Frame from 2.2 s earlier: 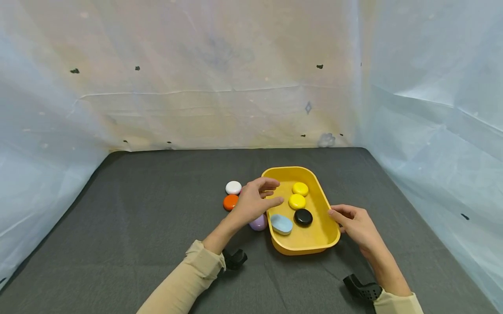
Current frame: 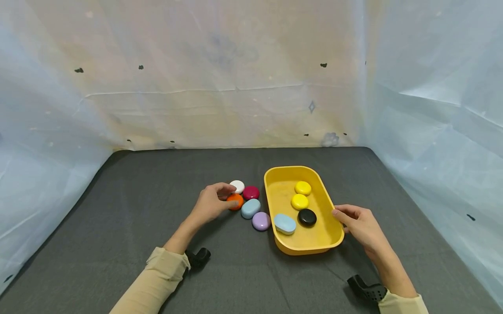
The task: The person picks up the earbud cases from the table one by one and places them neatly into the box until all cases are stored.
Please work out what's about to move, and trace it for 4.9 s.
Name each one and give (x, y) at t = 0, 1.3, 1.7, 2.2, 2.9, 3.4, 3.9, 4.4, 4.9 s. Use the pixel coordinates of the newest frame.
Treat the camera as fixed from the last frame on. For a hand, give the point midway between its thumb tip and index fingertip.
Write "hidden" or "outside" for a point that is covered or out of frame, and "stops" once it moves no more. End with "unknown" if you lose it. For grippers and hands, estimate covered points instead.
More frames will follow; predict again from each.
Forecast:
orange round earbud case: (235, 202) (235, 203) (235, 203) (235, 203) (236, 202) (236, 201) (235, 195) (238, 191) (257, 180)
left hand: (234, 197) (234, 204) (235, 205) (235, 204) (235, 203) (235, 201) (234, 195) (237, 191) (255, 181)

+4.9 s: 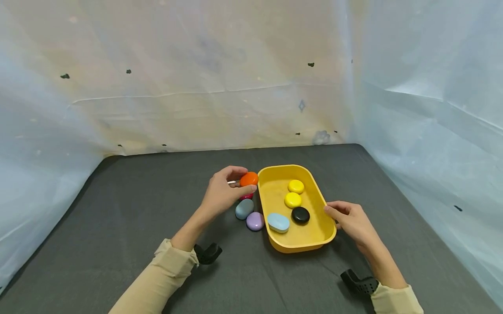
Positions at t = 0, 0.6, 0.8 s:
orange round earbud case: (249, 180) (273, 184) hidden
left hand: (248, 181) (272, 185) unknown

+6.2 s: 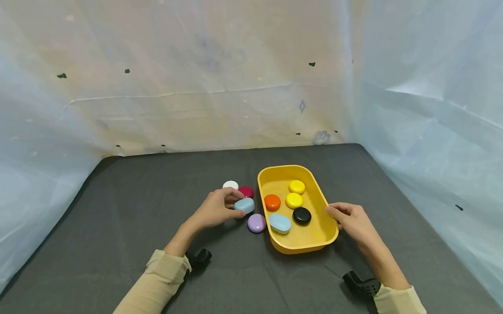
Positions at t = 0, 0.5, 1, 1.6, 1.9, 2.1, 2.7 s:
light blue oval earbud case: (244, 206) (243, 204) (243, 203) (244, 192) (254, 184) (264, 184) hidden
left hand: (241, 208) (240, 204) (239, 203) (240, 194) (251, 186) (261, 185) unknown

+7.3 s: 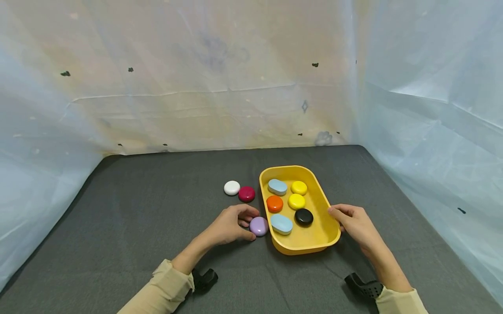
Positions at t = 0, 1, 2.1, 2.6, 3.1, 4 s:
lavender round earbud case: (259, 226) (257, 230) (248, 214) (247, 209) (249, 202) hidden
left hand: (255, 227) (257, 233) (248, 217) (246, 213) (249, 205) unknown

